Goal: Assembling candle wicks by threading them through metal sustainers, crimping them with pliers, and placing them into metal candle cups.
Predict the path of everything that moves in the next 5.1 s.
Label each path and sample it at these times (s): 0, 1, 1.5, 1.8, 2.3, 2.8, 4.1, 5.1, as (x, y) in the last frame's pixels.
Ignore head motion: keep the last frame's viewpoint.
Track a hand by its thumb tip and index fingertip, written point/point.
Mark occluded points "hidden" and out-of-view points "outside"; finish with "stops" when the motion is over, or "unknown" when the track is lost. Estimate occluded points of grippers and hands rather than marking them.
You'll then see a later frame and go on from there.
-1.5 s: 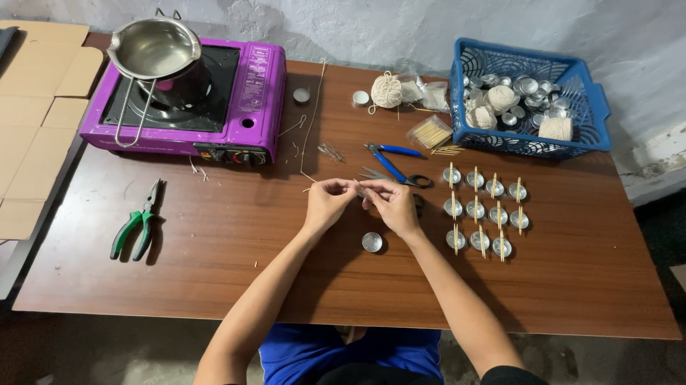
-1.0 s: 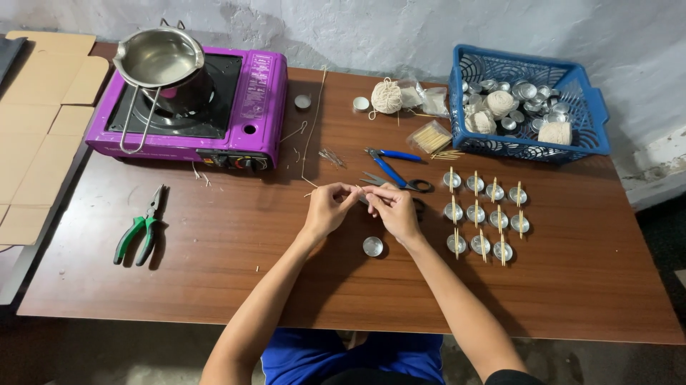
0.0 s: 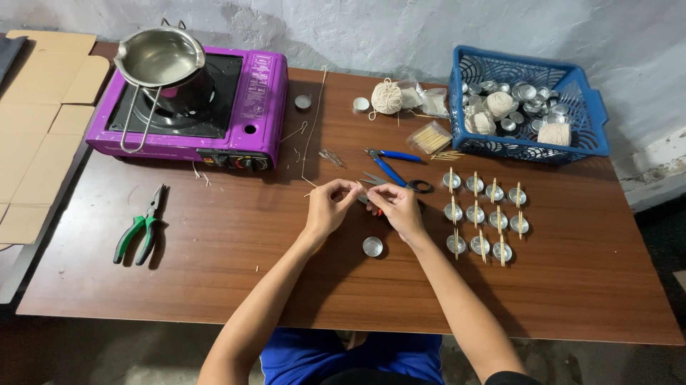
left hand: (363, 190)/(362, 188) (363, 192)/(360, 190) (364, 198)/(363, 193) (357, 195)/(356, 193) (355, 194)/(347, 192) (358, 192)/(358, 190) stops

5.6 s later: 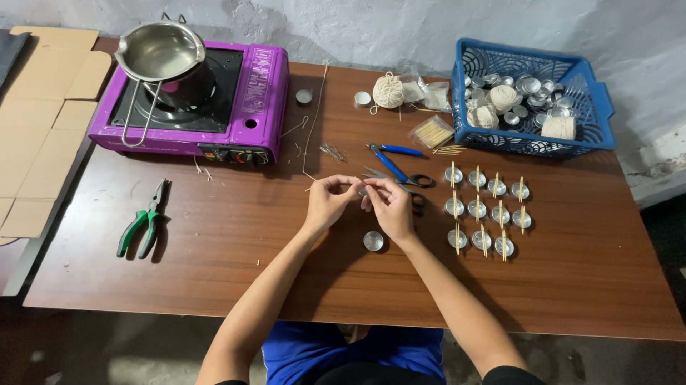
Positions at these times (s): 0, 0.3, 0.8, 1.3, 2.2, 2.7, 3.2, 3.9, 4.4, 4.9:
split wooden stick: (360, 185) (348, 178) (347, 173) (351, 174) (352, 174) (352, 173) (354, 173) (352, 173) (351, 171) (351, 177)
left hand: (362, 185)/(362, 182) (346, 177)/(342, 175) (346, 174)/(351, 166) (349, 175)/(347, 162) (358, 172)/(357, 173) (352, 172)/(353, 172) (353, 172)/(353, 173) (352, 174)/(352, 173) (350, 179)/(355, 175) (353, 177)/(358, 177)
right hand: (367, 187)/(364, 181) (386, 203)/(395, 193) (391, 211)/(400, 207) (390, 207)/(392, 211) (380, 208)/(384, 212) stops

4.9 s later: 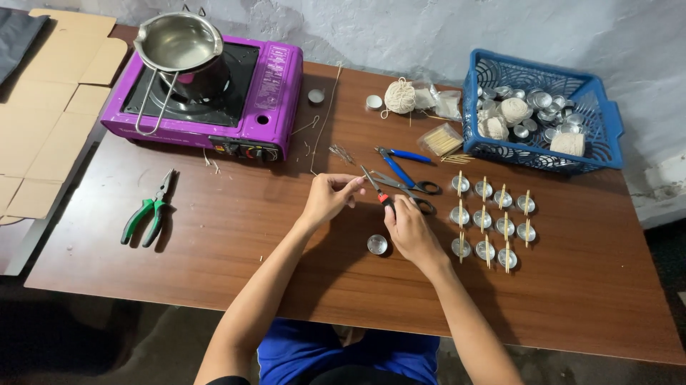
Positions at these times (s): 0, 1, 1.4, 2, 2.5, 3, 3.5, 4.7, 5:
split wooden stick: (359, 180) (357, 180) (358, 180) (352, 173) (366, 185) (367, 204) (326, 224) stops
short wick with metal sustainer: hidden hidden hidden hidden hidden (317, 191) (317, 191) (350, 174) (349, 174)
left hand: (362, 180)/(366, 180) (361, 180)/(364, 178) (363, 180)/(365, 179) (356, 173)/(358, 172) (367, 192)/(365, 187) (374, 213)/(371, 203) (318, 207)/(318, 198) (351, 181)/(350, 174) (345, 181)/(340, 168)
right hand: (385, 208)/(391, 213) (384, 209)/(390, 214) (382, 210)/(390, 215) (385, 216)/(396, 222) (379, 218)/(390, 207) (374, 198)/(373, 196) (371, 203)/(372, 198) (423, 208)/(418, 189) (425, 217)/(421, 189)

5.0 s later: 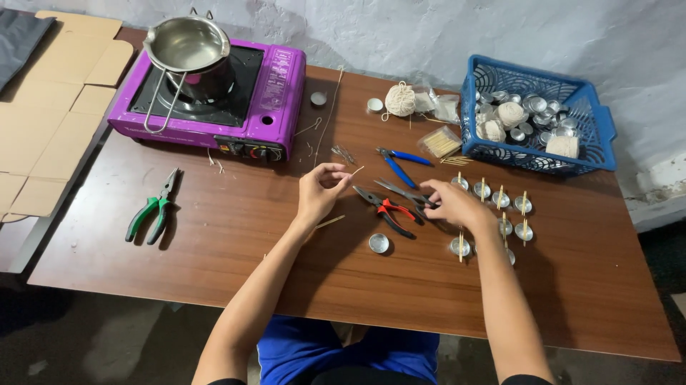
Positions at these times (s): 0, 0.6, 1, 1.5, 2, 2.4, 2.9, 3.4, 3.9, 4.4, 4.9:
black-handled scissors: (409, 196) (390, 210) (379, 213) (379, 212) (380, 212) (400, 205) (413, 198) (407, 191) stops
split wooden stick: (331, 221) (331, 221) (331, 221) (331, 221) (331, 221) (331, 221) (331, 221) (331, 221) (342, 211) (353, 201) (363, 190)
short wick with metal sustainer: (355, 172) (366, 180) (370, 188) (365, 189) (365, 189) (351, 180) (344, 186) (333, 188) (339, 185) (344, 182) (350, 178)
left hand: (350, 180)/(344, 167) (359, 186)/(351, 173) (363, 191)/(356, 176) (365, 192)/(355, 176) (366, 193)/(356, 179) (349, 181)/(347, 168) (338, 184)/(340, 180) (328, 190)/(329, 180) (337, 219)/(334, 213) (343, 197)/(339, 193) (349, 174)/(352, 172)
right hand: (428, 215)/(423, 189) (382, 234)/(381, 217) (368, 228)/(370, 219) (370, 229)/(374, 225) (371, 233)/(378, 228) (390, 224)/(395, 215) (427, 214)/(420, 196) (411, 195)/(406, 195) (373, 203)/(373, 203) (375, 202)/(375, 198) (370, 200)/(370, 192)

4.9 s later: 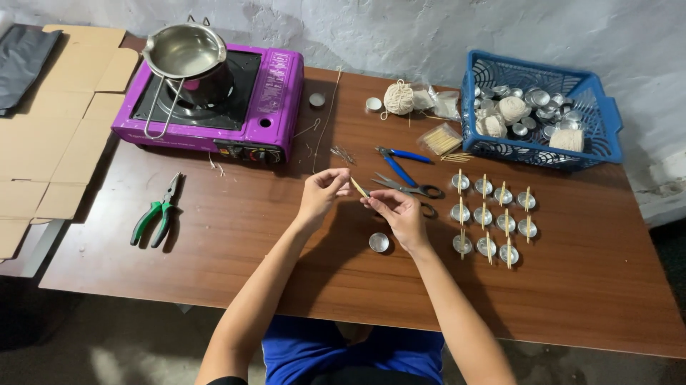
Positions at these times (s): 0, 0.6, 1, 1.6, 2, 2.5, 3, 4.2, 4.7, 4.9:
split wooden stick: (360, 189) (365, 190) (367, 190) (367, 190) (368, 191) (372, 192) (378, 194) (372, 197) stops
short wick with metal sustainer: (347, 178) (354, 183) (357, 186) (359, 186) (359, 187) (364, 191) (368, 195) stops
left hand: (347, 174)/(350, 171) (355, 177)/(355, 175) (359, 179)/(360, 178) (361, 179)/(362, 179) (361, 180)/(362, 180) (362, 183)/(365, 183) (367, 185)/(369, 186) (371, 191)/(368, 189) stops

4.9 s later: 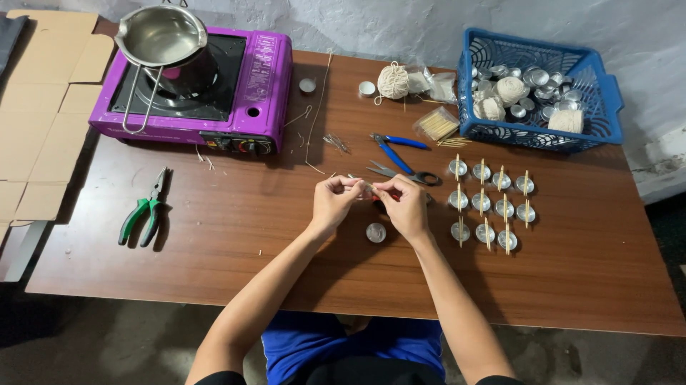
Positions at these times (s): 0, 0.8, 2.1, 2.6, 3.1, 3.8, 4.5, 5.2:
metal candle cup: (375, 232) (375, 232) (375, 232) (375, 232) (377, 233) (396, 236) (537, 247) (533, 246)
split wooden stick: (368, 185) (367, 186) (376, 230) (375, 232) (377, 232) (395, 235) (535, 245) (531, 245)
short wick with metal sustainer: (366, 190) (366, 190) (376, 233) (375, 232) (377, 232) (396, 236) (536, 247) (532, 246)
left hand: (369, 183)/(365, 182) (369, 185)/(367, 182) (373, 220)/(372, 213) (370, 219)/(372, 210) (365, 244)/(364, 222) (367, 244)/(365, 225) (373, 219)/(369, 215) (357, 200)/(350, 198)
right hand: (373, 189)/(373, 186) (375, 190)/(375, 191) (372, 245)/(377, 242) (366, 251)/(379, 240) (385, 250)/(385, 224) (401, 247)/(400, 226) (542, 263)/(542, 241) (538, 263)/(537, 241)

